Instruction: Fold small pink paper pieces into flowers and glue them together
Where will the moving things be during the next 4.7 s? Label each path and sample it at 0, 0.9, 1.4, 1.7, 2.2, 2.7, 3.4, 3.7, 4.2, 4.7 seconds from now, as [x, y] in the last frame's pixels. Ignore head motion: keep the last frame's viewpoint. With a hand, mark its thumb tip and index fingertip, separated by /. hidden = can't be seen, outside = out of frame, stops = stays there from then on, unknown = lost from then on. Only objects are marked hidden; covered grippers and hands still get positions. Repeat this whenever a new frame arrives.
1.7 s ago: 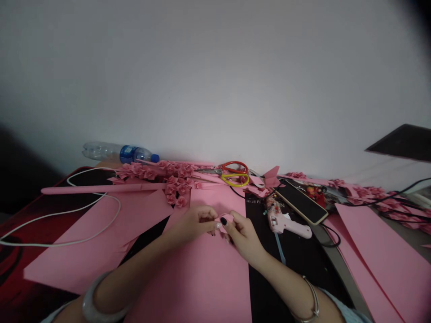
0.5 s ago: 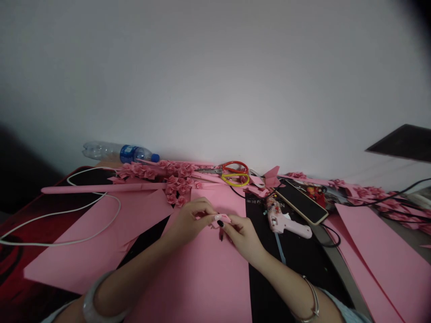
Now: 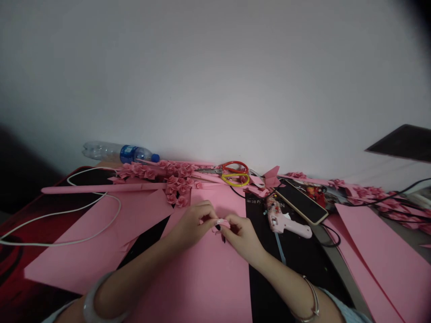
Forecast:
small folded pink paper piece: [222, 224] [219, 227] [220, 228] [220, 229] [222, 226] [219, 215] [220, 214] [220, 216] stops
left hand: [218, 218]/[213, 228] [221, 231]/[218, 241] [222, 230]/[221, 244] [223, 231]/[216, 245] [221, 226]/[213, 241] [218, 216]/[214, 220] [220, 217]/[215, 214] [223, 221]/[217, 215] [224, 217]/[222, 222] [222, 214]/[219, 221]
right hand: [219, 225]/[219, 235] [221, 220]/[223, 241] [224, 217]/[225, 242] [222, 219]/[231, 240] [226, 215]/[234, 230] [221, 221]/[227, 222] [228, 218]/[230, 213] [227, 216]/[225, 217] [228, 217]/[219, 215] [229, 217]/[218, 213]

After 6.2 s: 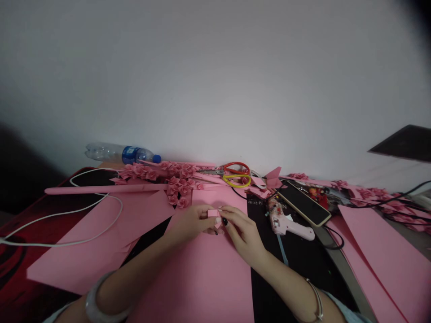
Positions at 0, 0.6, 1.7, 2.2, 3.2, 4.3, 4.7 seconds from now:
small folded pink paper piece: [215, 217] [218, 223] [221, 230] [224, 235] [223, 232] [225, 234] [225, 236]
left hand: [225, 222]/[219, 222] [223, 231]/[222, 231] [220, 232]/[213, 243] [222, 236]/[218, 247] [223, 234]/[217, 245] [225, 235]/[220, 246] [227, 237]/[220, 250]
right hand: [227, 222]/[215, 214] [223, 221]/[226, 225] [224, 225]/[215, 219] [220, 225]/[225, 227] [222, 222]/[220, 228] [221, 221]/[227, 228] [221, 223]/[228, 239]

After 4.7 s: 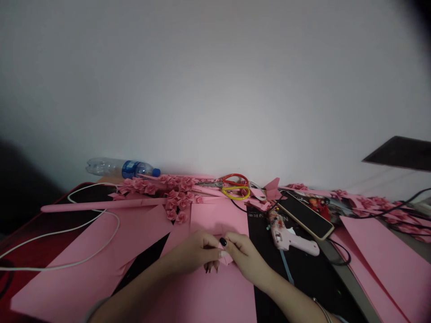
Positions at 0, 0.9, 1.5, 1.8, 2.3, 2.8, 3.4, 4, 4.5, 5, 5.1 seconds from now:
small folded pink paper piece: [226, 254] [220, 228] [223, 239] [223, 239] [223, 240] [223, 239] [220, 235] [221, 234] [226, 253] [224, 237] [223, 237]
left hand: [227, 255]/[221, 270] [224, 232]/[221, 246] [226, 244]/[225, 254] [228, 246]/[226, 255] [229, 243]/[226, 255] [231, 241]/[225, 254] [229, 235]/[225, 249] [228, 236]/[225, 249] [232, 258]/[224, 270] [226, 242]/[221, 255] [224, 239]/[218, 254]
right hand: [221, 240]/[229, 256] [230, 228]/[226, 228] [222, 234]/[225, 242] [222, 235]/[226, 245] [223, 233]/[227, 246] [225, 232]/[226, 244] [233, 233]/[218, 235] [232, 230]/[226, 231] [221, 239]/[227, 262] [236, 227]/[240, 243] [233, 231]/[238, 248]

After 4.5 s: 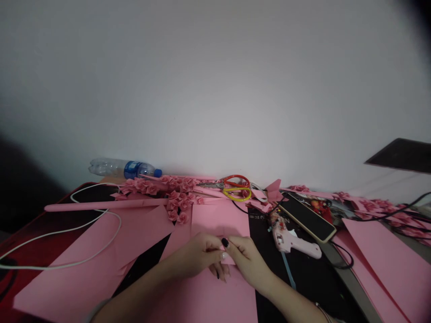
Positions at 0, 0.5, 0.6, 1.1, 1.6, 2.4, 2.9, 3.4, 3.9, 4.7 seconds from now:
small folded pink paper piece: [227, 255] [225, 238] [224, 238] [225, 244] [225, 245] [222, 234] stops
left hand: [233, 259]/[225, 272] [227, 243]/[222, 257] [225, 240]/[219, 256] [216, 260]/[225, 263] [220, 257]/[218, 260] [226, 233]/[227, 240] [227, 230]/[225, 243] [228, 229]/[224, 240] [223, 227]/[221, 234] [226, 234]/[221, 243]
right hand: [222, 241]/[229, 264] [238, 228]/[241, 245] [235, 233]/[239, 250] [222, 249]/[235, 259] [227, 241]/[234, 257] [230, 234]/[230, 239] [232, 236]/[217, 230] [233, 238]/[219, 227] [233, 245]/[217, 230] [230, 234]/[227, 231]

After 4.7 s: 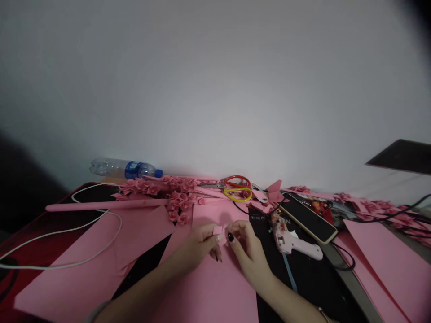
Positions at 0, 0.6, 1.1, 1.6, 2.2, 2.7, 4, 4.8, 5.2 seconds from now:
small folded pink paper piece: [220, 234] [227, 251] [228, 255] [226, 252] [225, 248] [225, 248] [225, 242] [220, 237] [225, 246]
left hand: [227, 235]/[222, 244] [236, 256]/[220, 257] [233, 257]/[229, 266] [229, 255]/[228, 264] [226, 247]/[225, 256] [228, 247]/[227, 256] [230, 243]/[225, 252] [224, 235]/[221, 244] [228, 242]/[224, 251]
right hand: [230, 235]/[228, 231] [229, 234]/[232, 261] [223, 241]/[220, 241] [222, 242]/[226, 251] [235, 238]/[220, 245] [235, 239]/[221, 249] [226, 233]/[227, 244] [231, 235]/[215, 232] [227, 234]/[231, 248]

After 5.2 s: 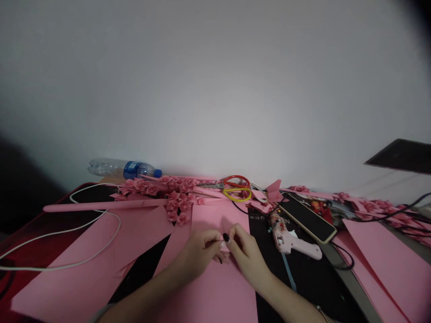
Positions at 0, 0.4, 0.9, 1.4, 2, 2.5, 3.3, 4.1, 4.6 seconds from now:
small folded pink paper piece: [224, 246] [226, 250] [222, 232] [223, 236] [224, 238] [223, 237] [221, 241] [221, 247] [222, 238]
left hand: [227, 242]/[224, 251] [230, 248]/[226, 258] [221, 230]/[221, 243] [221, 233]/[219, 248] [220, 236]/[219, 241] [219, 236]/[218, 241] [217, 239]/[223, 231] [217, 245]/[217, 252] [221, 239]/[221, 245]
right hand: [226, 234]/[230, 248] [225, 235]/[233, 256] [229, 229]/[229, 237] [226, 233]/[226, 243] [226, 235]/[225, 242] [226, 234]/[224, 242] [225, 237]/[228, 249] [226, 241]/[230, 252] [227, 237]/[225, 243]

